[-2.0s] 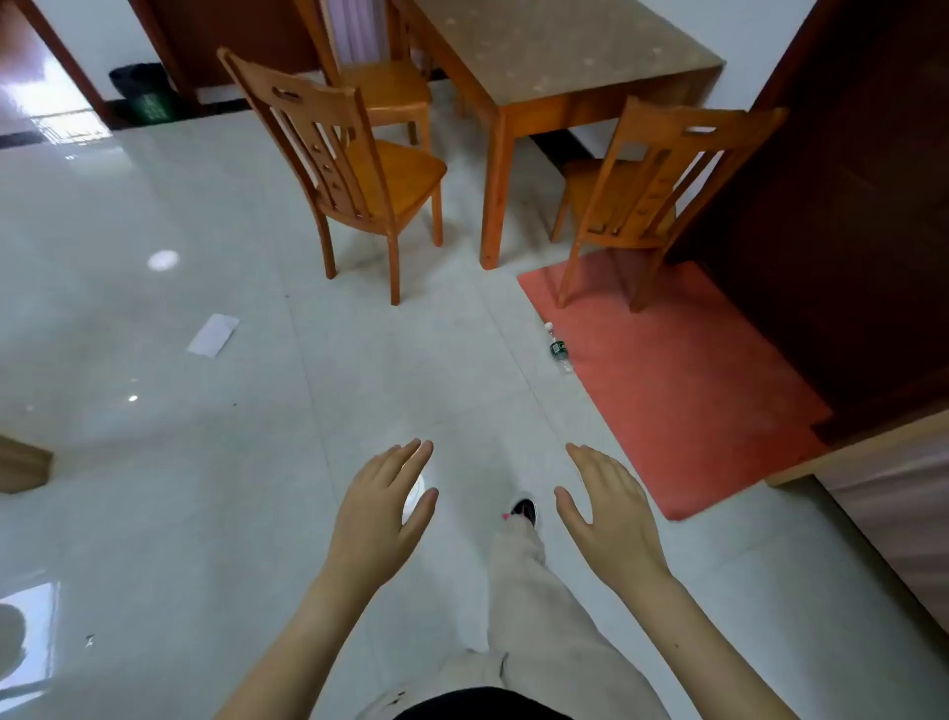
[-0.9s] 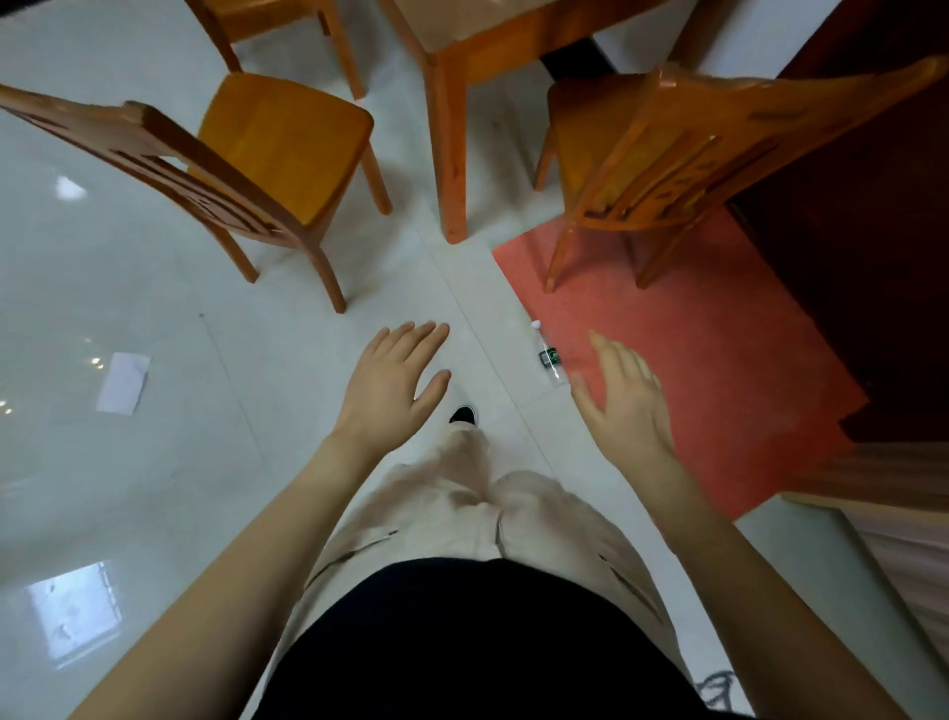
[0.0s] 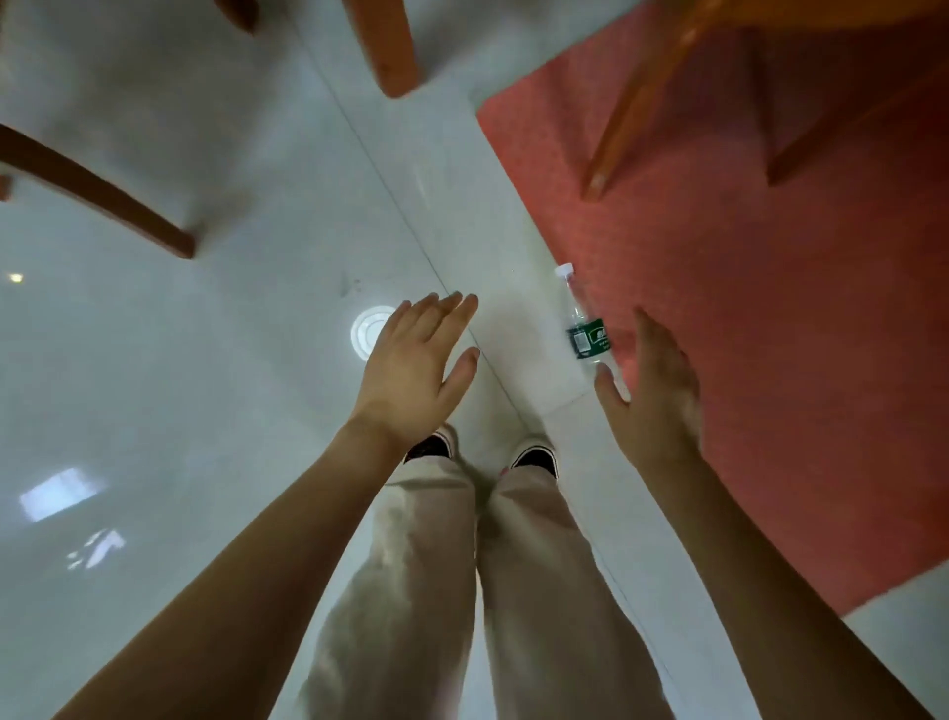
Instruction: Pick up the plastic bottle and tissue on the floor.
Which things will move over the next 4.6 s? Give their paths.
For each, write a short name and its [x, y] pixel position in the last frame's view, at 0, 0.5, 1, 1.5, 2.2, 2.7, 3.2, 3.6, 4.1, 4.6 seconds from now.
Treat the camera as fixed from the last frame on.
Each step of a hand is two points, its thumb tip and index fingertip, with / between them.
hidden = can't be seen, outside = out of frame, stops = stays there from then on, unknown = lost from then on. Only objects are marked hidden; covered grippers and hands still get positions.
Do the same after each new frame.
clear plastic bottle with green label: [589, 334] [584, 336] [665, 355] hidden hidden hidden hidden hidden hidden outside
left hand: [470, 348]/[468, 303] [485, 349]/[488, 322] [496, 366]/[494, 307] unknown
right hand: [602, 364]/[642, 311] [567, 352]/[607, 319] [623, 395]/[700, 344] unknown

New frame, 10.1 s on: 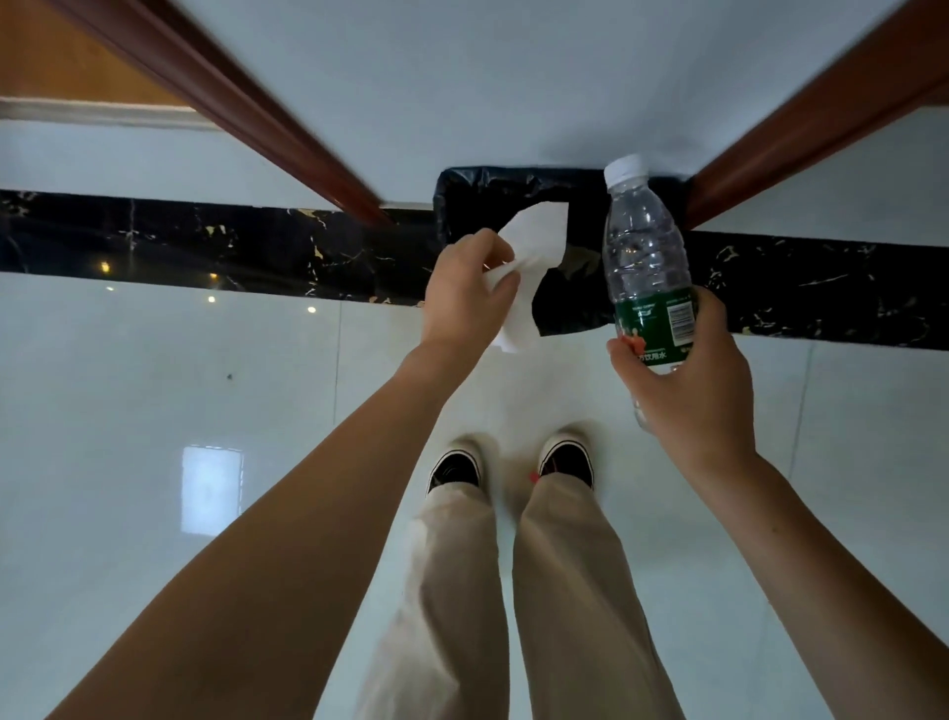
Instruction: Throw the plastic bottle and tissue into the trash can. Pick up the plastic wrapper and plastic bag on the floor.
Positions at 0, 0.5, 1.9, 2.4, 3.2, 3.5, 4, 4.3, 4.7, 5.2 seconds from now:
clear plastic bottle with green label: [651, 297] [629, 269] [542, 236] hidden hidden hidden hidden hidden hidden hidden
white paper tissue: [526, 267] [541, 249] [482, 234] [482, 234] hidden hidden hidden hidden hidden hidden
left hand: [511, 277]/[506, 269] [529, 257]/[526, 249] [468, 286]/[441, 235] [461, 269]/[437, 212] unknown
right hand: [618, 341]/[669, 297] [598, 311]/[648, 265] [547, 280]/[566, 207] [578, 266]/[611, 216] unknown

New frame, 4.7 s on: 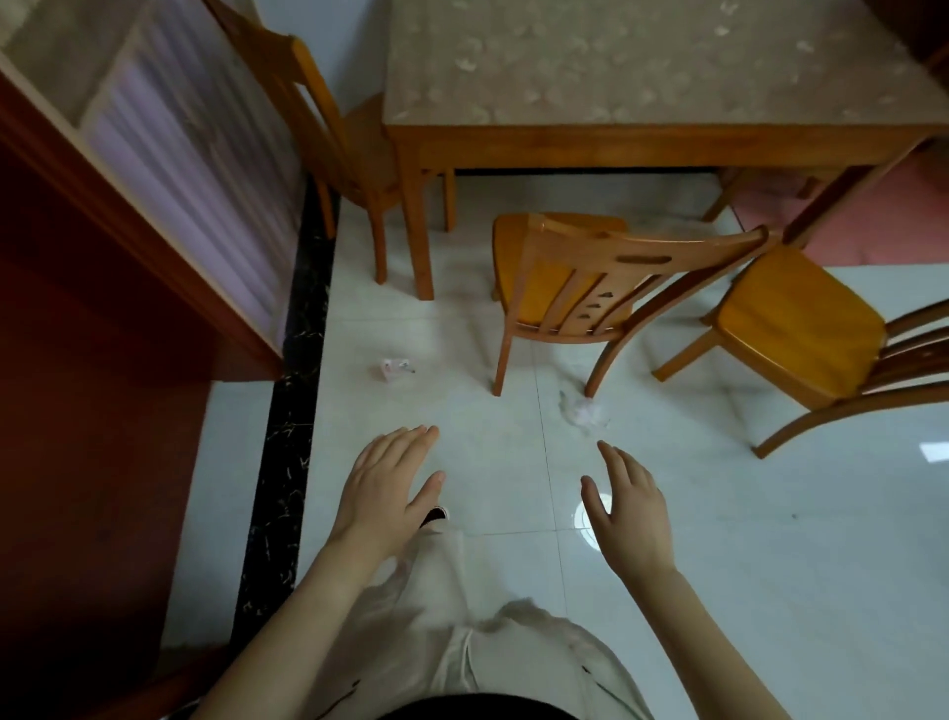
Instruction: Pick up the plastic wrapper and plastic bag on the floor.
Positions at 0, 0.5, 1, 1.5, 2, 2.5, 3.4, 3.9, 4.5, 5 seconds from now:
clear plastic wrapper with pink print: [396, 368] [396, 368] [396, 368] [396, 368] [396, 368] [396, 368] [417, 374] [426, 412] [375, 313] [318, 402]
crumpled translucent plastic bag: [583, 410] [583, 410] [583, 410] [583, 410] [522, 415] [487, 402] [474, 399] [473, 416] [462, 308] [430, 345]
left hand: [438, 471]/[434, 434] [433, 375]/[430, 355] [508, 393]/[505, 380] [506, 421]/[507, 408] [486, 426]/[485, 412] [446, 403]/[442, 388] [417, 384]/[406, 368] [429, 423]/[414, 406] [377, 341]/[342, 313] [341, 438]/[283, 426]
right hand: [587, 478]/[603, 446] [566, 396]/[580, 386] [570, 412]/[581, 404] [567, 417]/[578, 404] [520, 427]/[525, 418] [489, 411]/[493, 401] [475, 407]/[478, 397] [474, 421]/[478, 413] [464, 325]/[474, 308] [435, 360]/[437, 326]

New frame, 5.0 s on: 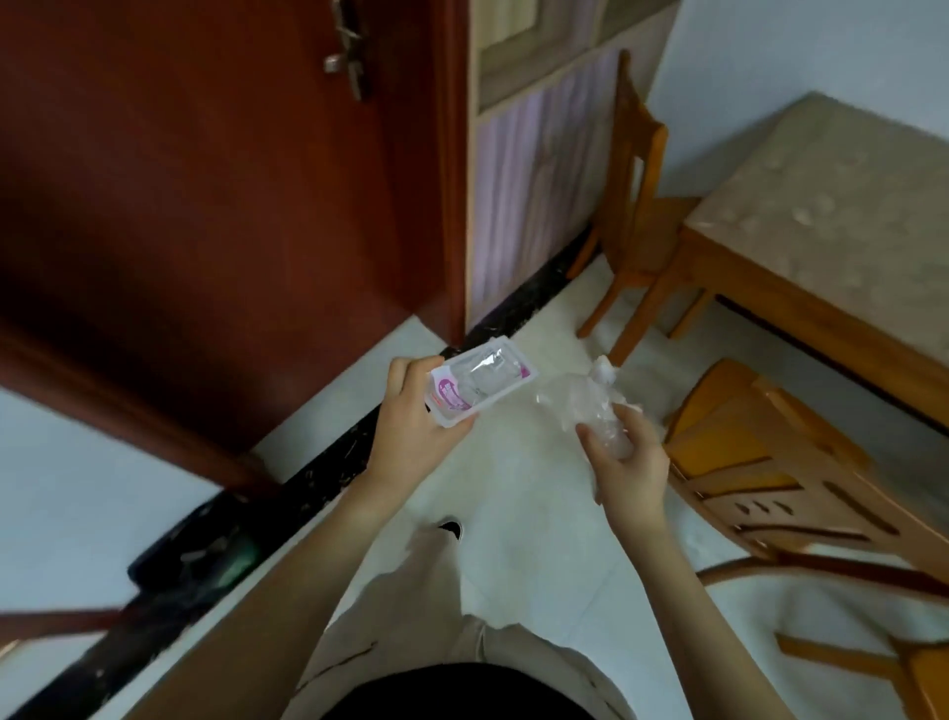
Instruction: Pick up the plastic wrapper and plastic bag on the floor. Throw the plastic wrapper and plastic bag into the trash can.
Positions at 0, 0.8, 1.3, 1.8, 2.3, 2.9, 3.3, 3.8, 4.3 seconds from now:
clear plastic wrapper with pink print: [479, 379] outside outside outside [146, 572] [145, 564] stops
crumpled translucent plastic bag: [587, 407] [216, 551] [23, 570] [107, 518] [202, 519] [214, 520] [201, 541] stops
left hand: [472, 415]/[447, 375] outside outside [26, 628]/outside [160, 584]/[135, 582] [182, 574]/[155, 553] [160, 590]/[133, 586] [138, 582]/[108, 578] outside
right hand: [581, 420]/[604, 398] [213, 584]/[222, 548] [3, 599]/[19, 568] [95, 530]/[103, 515] [193, 530]/[204, 519] [203, 528]/[212, 518] [196, 548]/[200, 540] [177, 548]/[178, 527] outside

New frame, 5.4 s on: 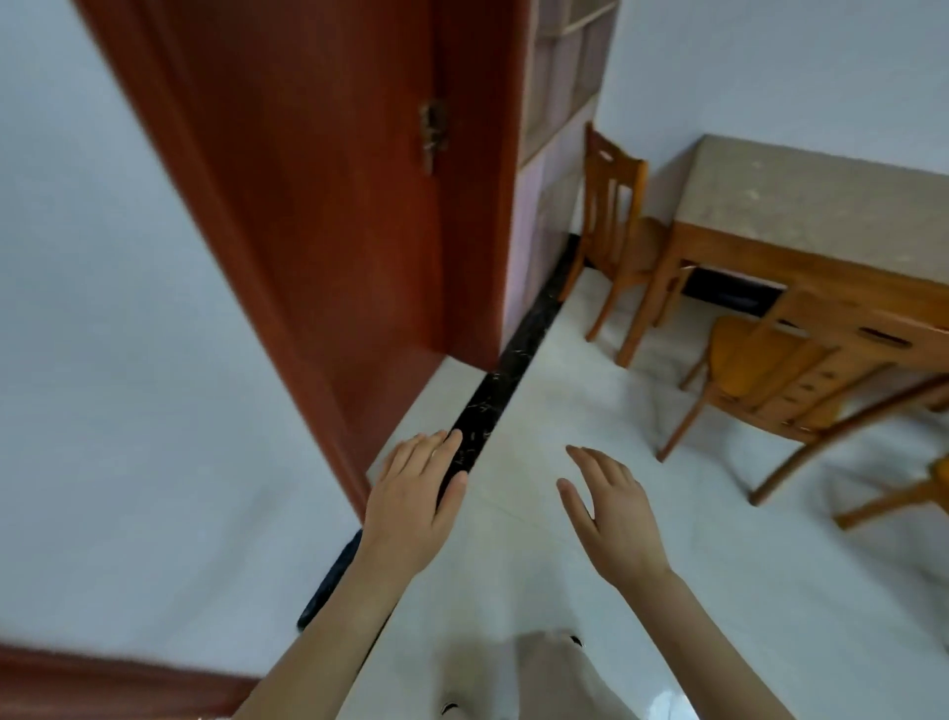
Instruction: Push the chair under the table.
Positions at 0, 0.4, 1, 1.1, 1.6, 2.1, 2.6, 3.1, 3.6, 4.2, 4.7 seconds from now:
wooden dining chair: [786, 379] [786, 379] [786, 379] [786, 379] [786, 379] [786, 379] [790, 380] [789, 359] [783, 337] [778, 317] [778, 319]
left hand: [460, 470]/[458, 436] [673, 483]/[661, 445] outside/[927, 468] outside/[924, 442] [913, 321]/[898, 295] [910, 307]/[883, 291] [891, 313]/[860, 307] [892, 289]/[861, 288] [880, 257]/[852, 257] [854, 227]/[827, 228] [851, 224]/[827, 225]
right hand: [563, 477]/[567, 449] [804, 526]/[793, 500] outside outside outside [930, 323]/[930, 315] [933, 323]/[925, 334] [935, 295]/[919, 310] [913, 267]/[904, 281] [887, 231]/[879, 247] [879, 233]/[873, 243]

